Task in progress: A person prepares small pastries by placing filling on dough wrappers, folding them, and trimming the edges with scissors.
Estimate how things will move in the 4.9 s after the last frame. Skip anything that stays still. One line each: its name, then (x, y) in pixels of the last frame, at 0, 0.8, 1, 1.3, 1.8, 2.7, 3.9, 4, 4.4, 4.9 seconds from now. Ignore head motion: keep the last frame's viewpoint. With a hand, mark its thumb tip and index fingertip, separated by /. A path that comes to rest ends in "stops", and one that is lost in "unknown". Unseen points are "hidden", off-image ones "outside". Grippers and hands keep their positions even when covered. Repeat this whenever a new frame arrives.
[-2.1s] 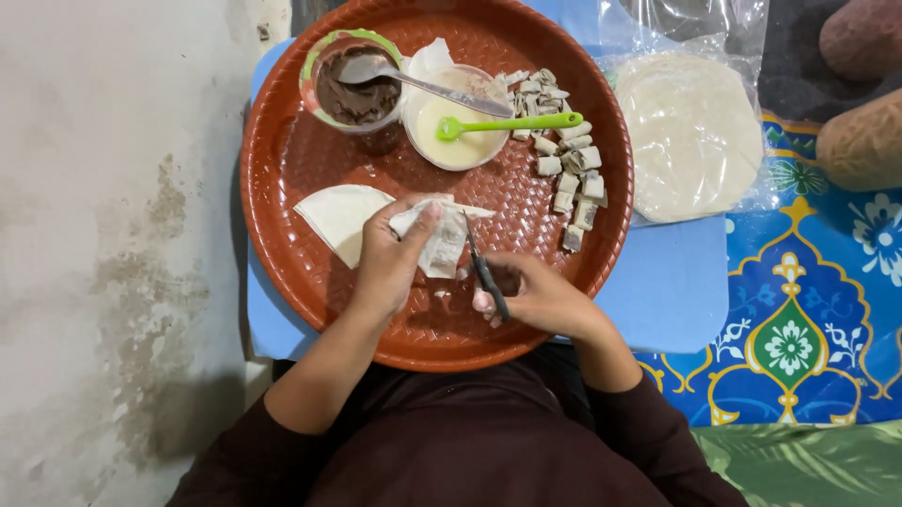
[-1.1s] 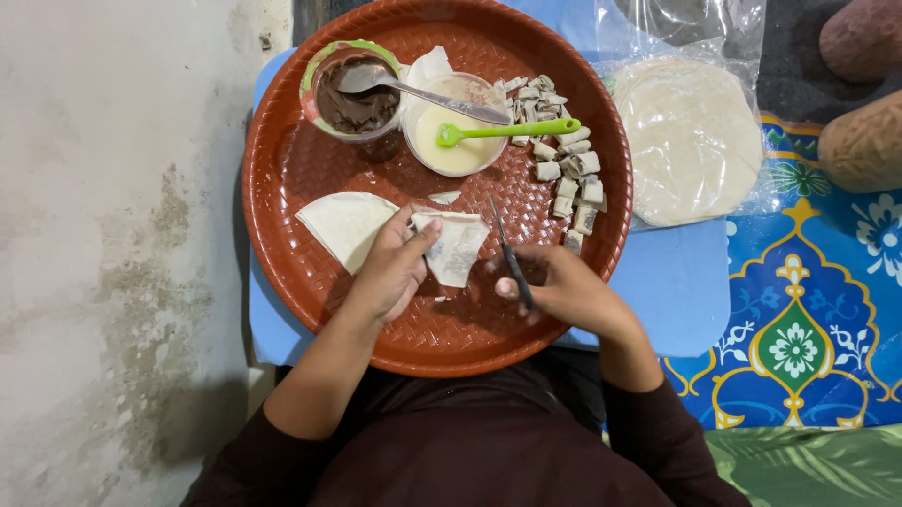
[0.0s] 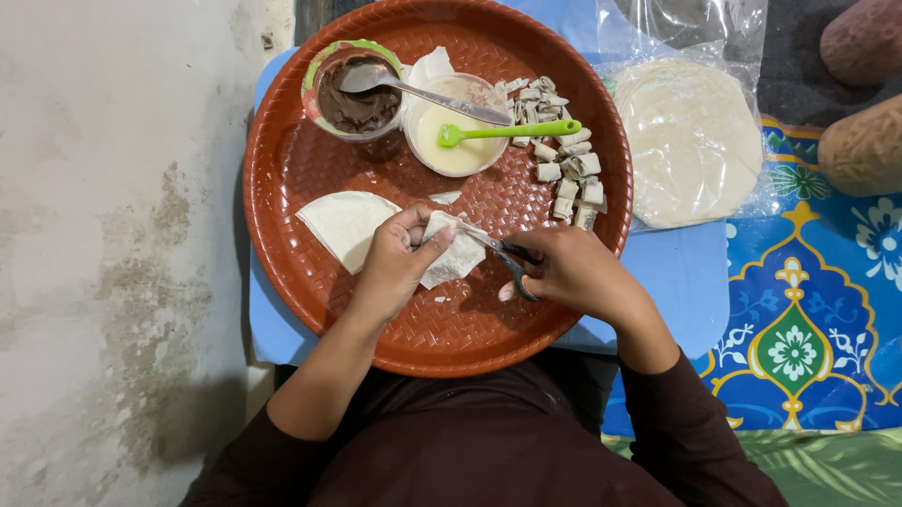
black-handled scissors: (503, 251) (505, 259) (506, 260) (505, 263) (524, 248) stops
filled dough wrapper: (452, 251) (459, 263) (461, 268) (462, 274) (458, 265) (458, 239) (473, 233) (473, 235) (467, 231) (463, 238)
left hand: (451, 229)/(448, 226) (466, 246)/(458, 242) (469, 250)/(461, 248) (460, 249)/(457, 240) (441, 236)/(444, 223) (436, 240)/(442, 209) (452, 237)/(454, 191) (452, 238)/(450, 191) (456, 235)/(460, 223) (442, 234)/(447, 217)
right hand: (526, 283)/(509, 251) (518, 295)/(531, 276) (512, 299)/(535, 276) (536, 276)/(530, 256) (553, 265)/(554, 245) (457, 256)/(448, 258) (462, 237)/(473, 196) (466, 245)/(466, 223) (467, 233)/(473, 221) (474, 246)/(465, 238)

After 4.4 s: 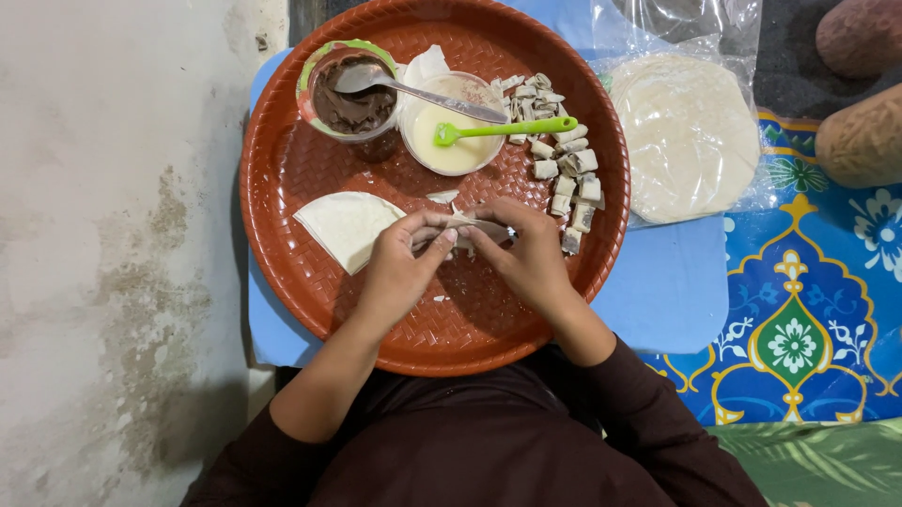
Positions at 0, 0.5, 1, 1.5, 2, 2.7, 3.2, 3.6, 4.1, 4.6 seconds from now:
left hand: (452, 234)/(456, 222) (438, 234)/(443, 216) (440, 230)/(442, 206) (456, 236)/(452, 206) (455, 239)/(452, 214) (456, 239)/(454, 228) (458, 243)/(453, 234) (457, 239)/(454, 234) (458, 242)/(451, 230) (454, 237)/(444, 216)
right hand: (463, 232)/(469, 220) (471, 245)/(462, 237) (482, 238)/(464, 228) (475, 233)/(479, 218) (472, 236)/(475, 226) (475, 234)/(478, 232) (476, 236)/(475, 232) (475, 237)/(473, 232) (474, 237)/(475, 235) (477, 231)/(475, 226)

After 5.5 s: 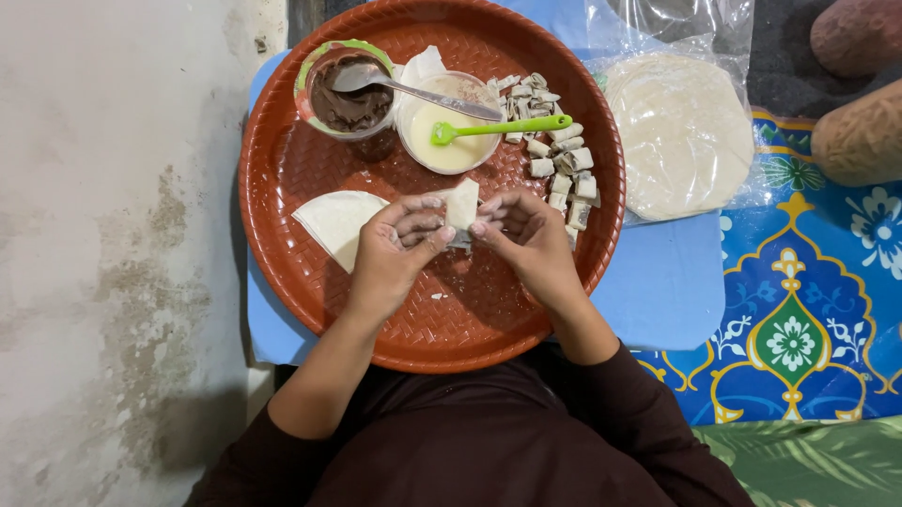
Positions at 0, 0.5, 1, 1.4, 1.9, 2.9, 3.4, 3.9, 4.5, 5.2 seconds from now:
filled dough wrapper: (461, 211) (465, 213) (480, 215) (480, 218) (454, 222) (451, 225) (460, 232) (467, 233) (473, 241) (455, 221)
left hand: (452, 230)/(439, 203) (453, 232)/(445, 213) (467, 241)/(455, 219) (438, 217)/(445, 209) (432, 221)/(436, 209) (432, 222)/(436, 213) (441, 224)/(452, 221) (449, 231)/(457, 224) (453, 250)/(452, 235) (446, 244)/(447, 217)
right hand: (471, 228)/(482, 209) (472, 225)/(480, 206) (473, 228)/(485, 201) (471, 231)/(489, 189) (465, 237)/(462, 227) (456, 235)/(457, 242) (469, 230)/(472, 224) (468, 231)/(473, 217) (465, 243)/(471, 211) (510, 107)/(500, 102)

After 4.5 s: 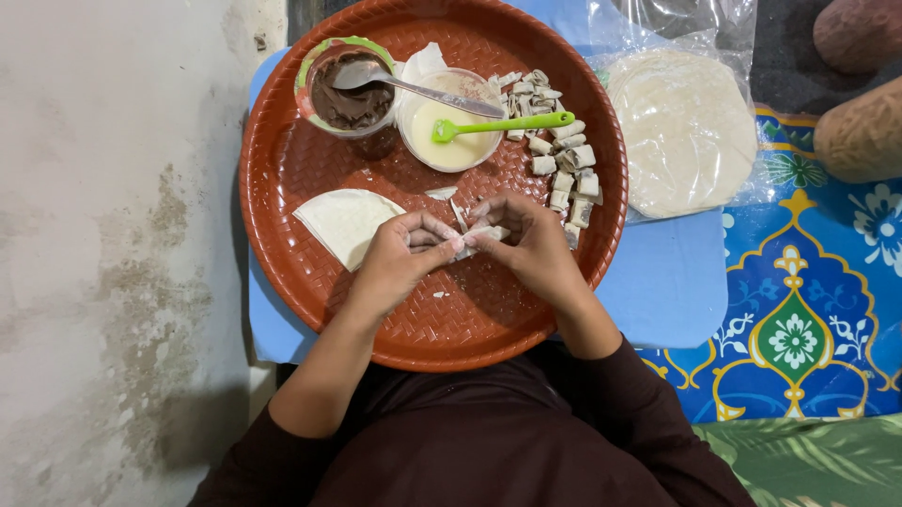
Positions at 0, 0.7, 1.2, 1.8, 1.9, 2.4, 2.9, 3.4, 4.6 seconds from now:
green pastry brush: (503, 125) (503, 113) (498, 121) (514, 118) (514, 119) (509, 122) (527, 115) stops
filled dough wrapper: (474, 239) (455, 220) (441, 209) (438, 209) (442, 209) (439, 204) (438, 204) (444, 205) (451, 212)
left hand: (454, 249)/(453, 234) (446, 243)/(448, 216) (434, 226)/(431, 200) (427, 220)/(425, 198) (426, 218)/(425, 196) (424, 217)/(422, 197) (432, 218)/(426, 192) (433, 220)/(435, 201) (437, 219)/(438, 200)
right hand: (466, 242)/(472, 210) (510, 105)/(501, 100) (520, 109)/(503, 104) (551, 99)/(534, 98) (552, 101)/(536, 99) (562, 99)/(545, 98) (578, 95)/(560, 96) stops

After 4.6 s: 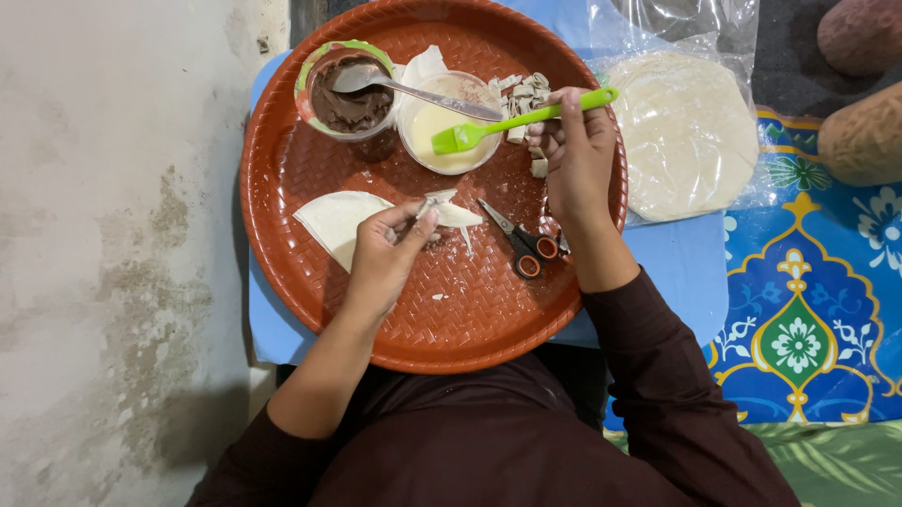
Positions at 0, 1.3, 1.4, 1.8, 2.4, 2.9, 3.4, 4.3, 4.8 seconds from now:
green pastry brush: (524, 120) (554, 191) (562, 188) (544, 197) (566, 193) (566, 202) (500, 142) stops
filled dough wrapper: (450, 214) (432, 199) (433, 200) (427, 202) (434, 198) (433, 199) (448, 208) (464, 198) (452, 221)
left hand: (436, 221)/(436, 202) (411, 213)/(408, 200) (411, 214)/(409, 200) (411, 213)/(411, 199) (408, 213)/(406, 199) (417, 215)/(413, 203) (428, 219)/(422, 208) (454, 246)/(440, 216) (443, 226)/(447, 226)
right hand: (571, 96)/(555, 98) (614, 175)/(596, 178) (627, 177)/(611, 180) (603, 183)/(589, 185) (624, 186)/(612, 187) (580, 208)/(589, 193) (525, 164)/(548, 124) (458, 212)/(463, 200) (469, 232)/(473, 207)

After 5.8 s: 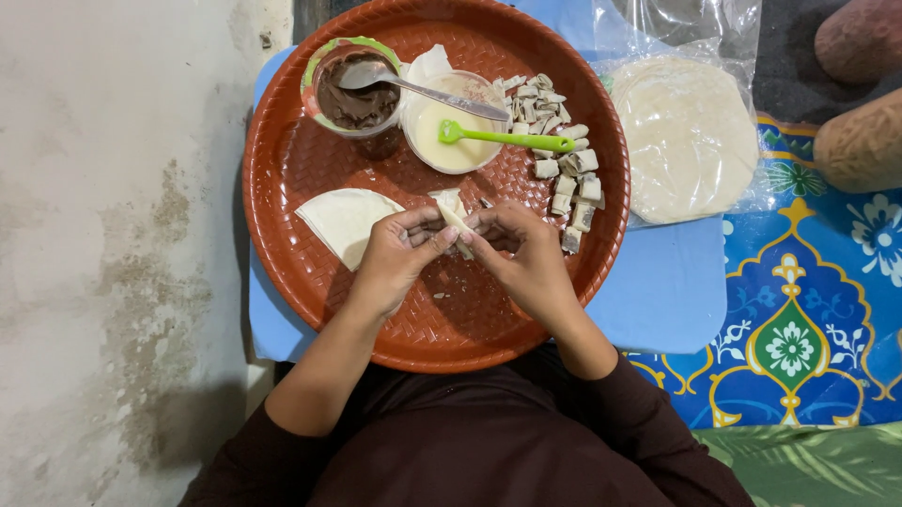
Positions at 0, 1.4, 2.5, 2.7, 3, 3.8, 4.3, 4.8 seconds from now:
filled dough wrapper: (455, 220) (457, 227) (461, 223) (458, 225) (462, 230) (468, 243) (467, 234) (466, 231)
left hand: (453, 233)/(450, 217) (450, 235)/(444, 213) (454, 237)/(446, 204) (449, 238)/(446, 209) (449, 242)/(452, 221) (468, 249)/(468, 236) (466, 239)/(466, 225) (456, 232)/(455, 221)
right hand: (467, 239)/(472, 225) (472, 243)/(473, 241) (476, 244)/(476, 239) (475, 249)/(474, 240) (483, 242)/(477, 241) (480, 247)/(484, 236) (470, 240)/(477, 218) (477, 231)/(495, 193)

